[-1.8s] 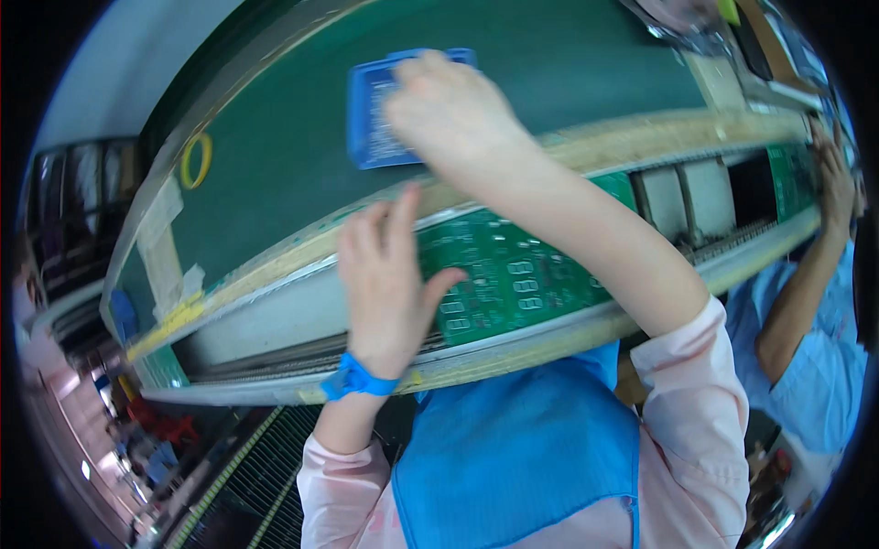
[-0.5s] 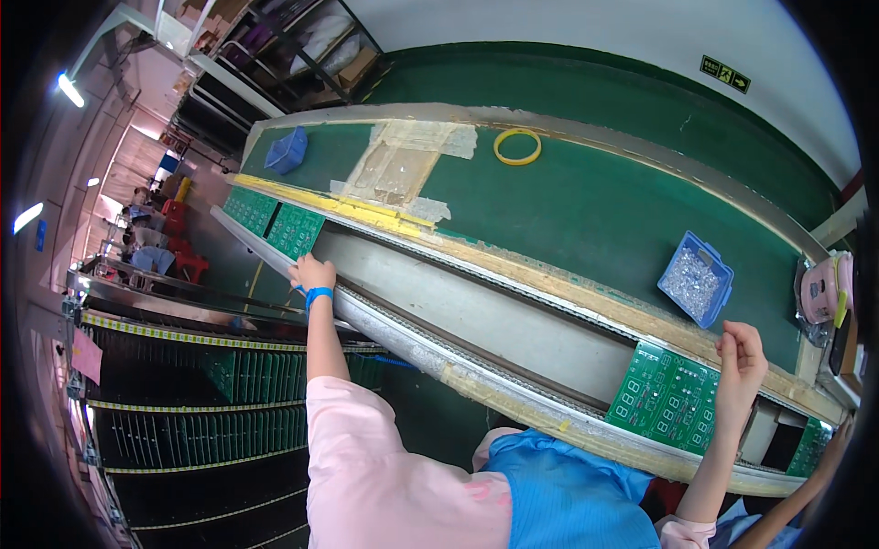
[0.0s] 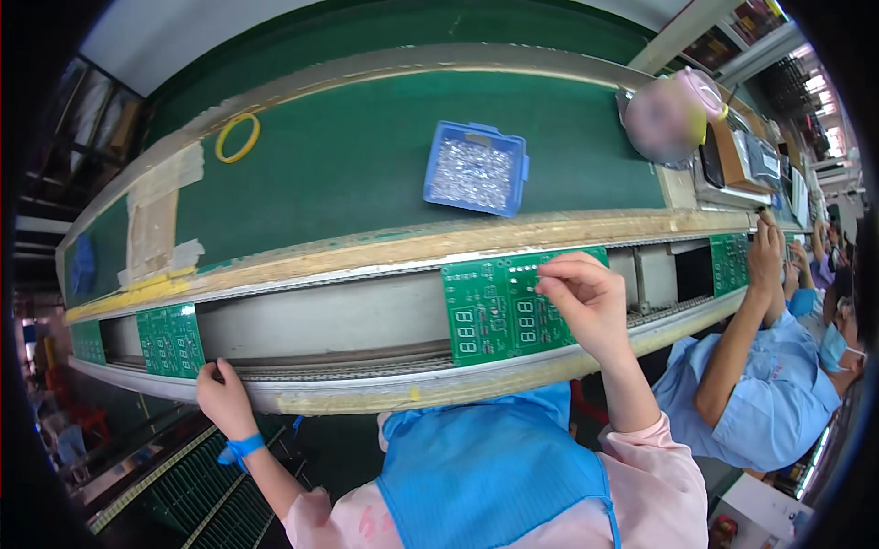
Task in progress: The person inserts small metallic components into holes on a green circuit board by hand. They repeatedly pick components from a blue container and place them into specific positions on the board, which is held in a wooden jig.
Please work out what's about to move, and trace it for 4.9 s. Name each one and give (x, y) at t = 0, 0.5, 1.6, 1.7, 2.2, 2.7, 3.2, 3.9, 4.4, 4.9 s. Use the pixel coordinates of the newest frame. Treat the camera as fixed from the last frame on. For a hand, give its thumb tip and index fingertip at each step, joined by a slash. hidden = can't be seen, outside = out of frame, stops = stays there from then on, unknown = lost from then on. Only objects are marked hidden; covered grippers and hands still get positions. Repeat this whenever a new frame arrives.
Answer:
green circuit board panel: (526, 305) (526, 305) (526, 305) (526, 305) (526, 305) (526, 305) (526, 305) (526, 305) (526, 305) (597, 287)
green circuit board panel: (170, 340) (305, 331) (362, 321) stops
small clear LED component: (536, 288) (533, 305) (534, 308) (530, 304) (520, 295) (519, 294) (519, 294) (519, 293) hidden hidden
left hand: (218, 359)/(214, 366) (405, 374)/(393, 366) (456, 349)/(462, 339) (456, 349)/(463, 339) unknown
right hand: (544, 281)/(537, 266) (539, 309)/(533, 297) (538, 312)/(557, 292) (536, 307)/(552, 292) (528, 298)/(532, 287) (531, 295)/(537, 284) (529, 296)/(534, 281) (528, 297)/(532, 285) (513, 327)/(516, 305) (549, 322)/(567, 287)

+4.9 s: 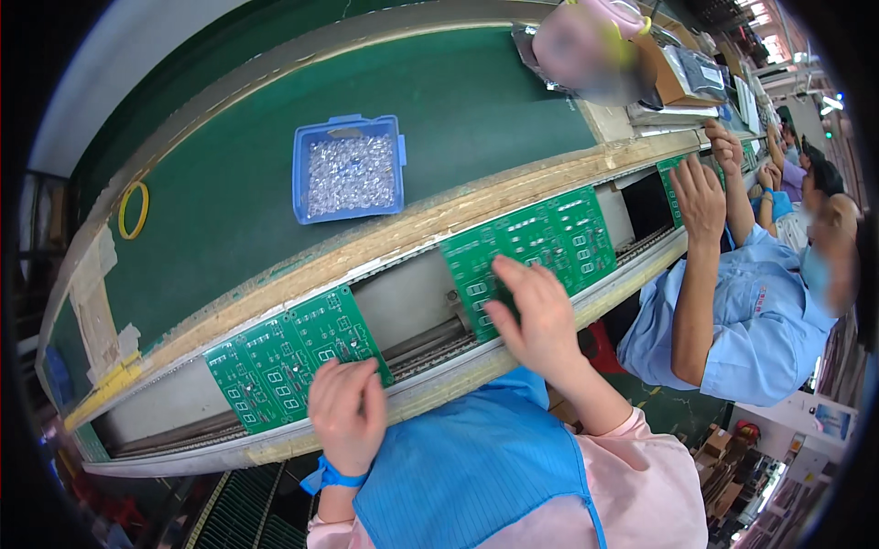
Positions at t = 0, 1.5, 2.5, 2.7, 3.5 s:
green circuit board panel: (533, 258) (595, 233) stops
green circuit board panel: (294, 361) (358, 339) stops
small clear LED component: hidden hidden (474, 276) (476, 285) (429, 262)
left hand: (363, 376)/(368, 366) (314, 196)/(311, 192) (310, 219)/(310, 213) (310, 215)/(310, 211) (387, 294)/(393, 279)
right hand: (490, 306)/(499, 265) (347, 188)/(344, 180) (484, 280)/(463, 258) (482, 288)/(463, 266) (437, 262)/(430, 257)

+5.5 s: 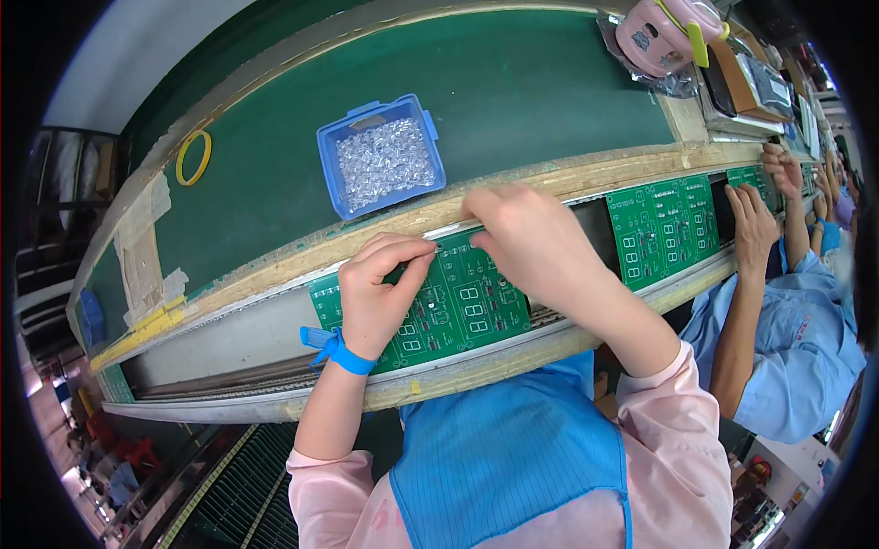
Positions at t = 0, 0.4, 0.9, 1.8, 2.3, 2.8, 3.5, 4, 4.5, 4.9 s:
small clear LED component: hidden hidden hidden (512, 239) (506, 270) (495, 262) (485, 265) (476, 270) hidden hidden
small clear LED component: hidden hidden hidden hidden hidden hidden (451, 236) (446, 263) stops
left hand: (424, 256)/(428, 246) (426, 257)/(427, 250) (429, 261)/(432, 254) (435, 252)/(436, 226) (379, 171)/(385, 165) (382, 170)/(378, 160) (437, 246)/(441, 226) (434, 273)/(438, 262) (432, 273)/(434, 266) (433, 274)/(432, 265)
right hand: (493, 235)/(492, 223) (403, 175)/(405, 166) (401, 167)/(403, 163) (515, 243)/(503, 231) (514, 270)/(506, 260) (505, 266)/(499, 255) (498, 269)/(491, 260) (497, 277)/(491, 273) (469, 198)/(469, 183) (413, 161)/(412, 152)

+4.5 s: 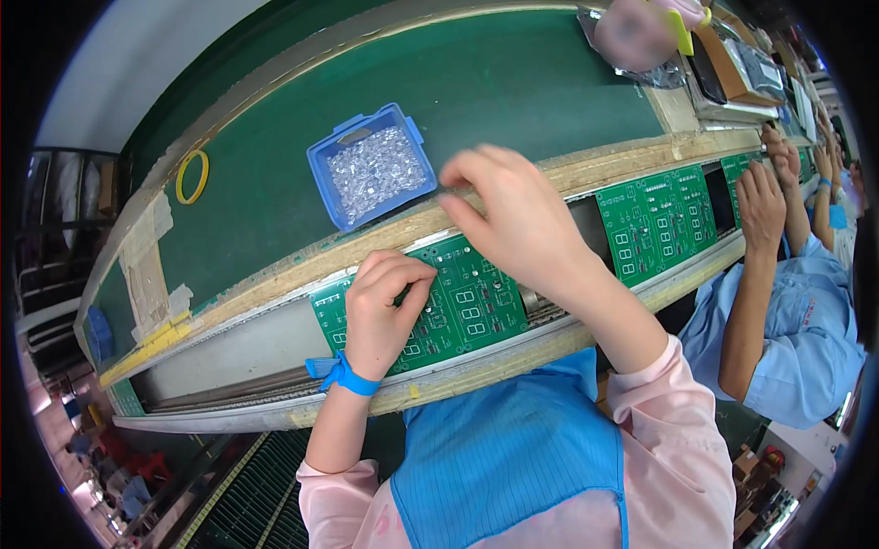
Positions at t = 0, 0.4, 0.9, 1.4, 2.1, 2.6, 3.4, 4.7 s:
small clear LED component: hidden hidden hidden hidden (452, 224) (473, 228) (482, 242) (460, 236)
left hand: (426, 280)/(428, 272) (427, 280)/(426, 272) (425, 279)/(424, 279) (424, 280)/(421, 280) (428, 279)/(428, 278) (440, 275)/(447, 268) (397, 210)/(394, 197) (402, 224)/(403, 214)
right hand: (456, 205)/(456, 190) (401, 172)/(400, 163) (398, 185)/(397, 180) (408, 184)/(403, 173) (462, 231)/(461, 217) (481, 233)/(473, 222) (491, 240)/(484, 232) (477, 254)/(454, 227)

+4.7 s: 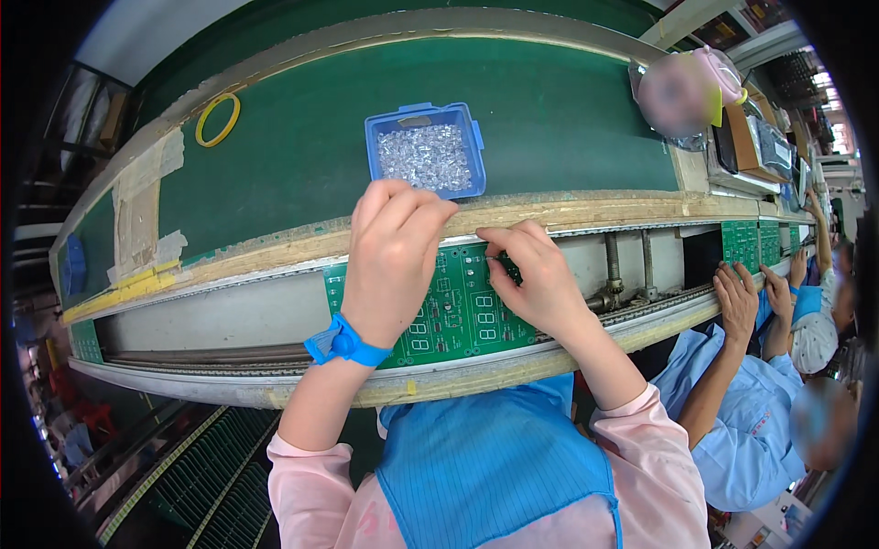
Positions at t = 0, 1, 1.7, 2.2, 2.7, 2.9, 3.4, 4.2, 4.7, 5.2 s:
small clear LED component: (455, 213) (458, 248) (460, 251) (467, 255) hidden hidden hidden hidden hidden hidden
left hand: (440, 219)/(446, 208) (446, 252)/(455, 240) (450, 256)/(455, 246) (455, 263)/(462, 252) (454, 265)/(457, 255) (456, 264)/(460, 254) (456, 267)/(463, 249) (429, 231)/(436, 219) (382, 172)/(388, 154) (388, 170)/(392, 158)
right hand: (496, 263)/(483, 233) (496, 261)/(486, 235) (494, 265)/(480, 235) (435, 161)/(434, 150) (420, 175)/(423, 167) (417, 176)/(420, 170) (415, 174)/(419, 171) (427, 160)/(430, 152) (417, 167)/(421, 164) (415, 205)/(421, 193)

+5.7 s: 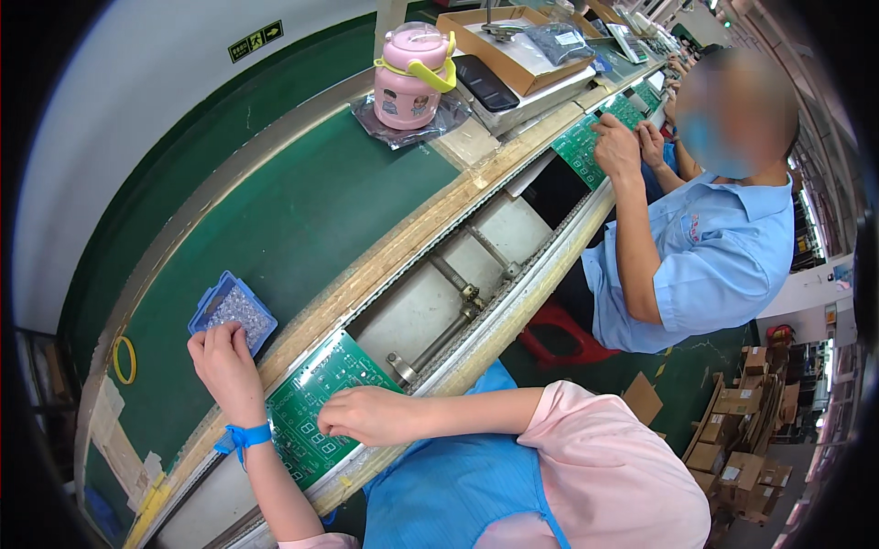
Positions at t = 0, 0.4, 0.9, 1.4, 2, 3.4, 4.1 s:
small clear LED component: hidden hidden hidden hidden hidden (366, 327) (372, 310)
left hand: (237, 332)/(234, 329) (233, 333)/(230, 329) (233, 337)/(229, 327) (227, 341)/(225, 330) (235, 341)/(230, 337) (320, 380)/(312, 372) (328, 384)/(328, 371)
right hand: (334, 438)/(330, 431) (334, 437)/(331, 430) (335, 437)/(332, 430) (336, 437)/(333, 430) (336, 437)/(332, 430) (378, 329)/(370, 325) (380, 308)/(372, 303)

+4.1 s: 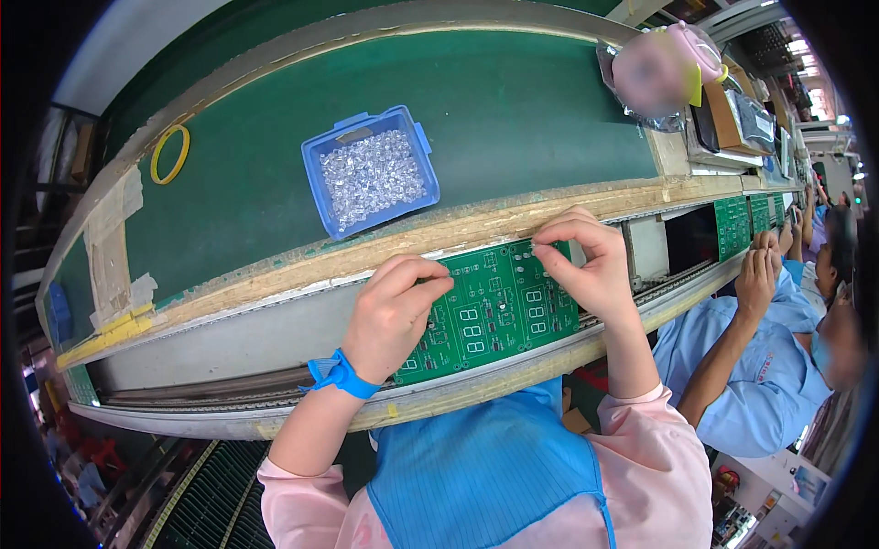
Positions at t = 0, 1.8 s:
small clear LED component: (533, 246) (491, 267)
right hand: (541, 249)/(539, 240) (502, 272)/(499, 258)

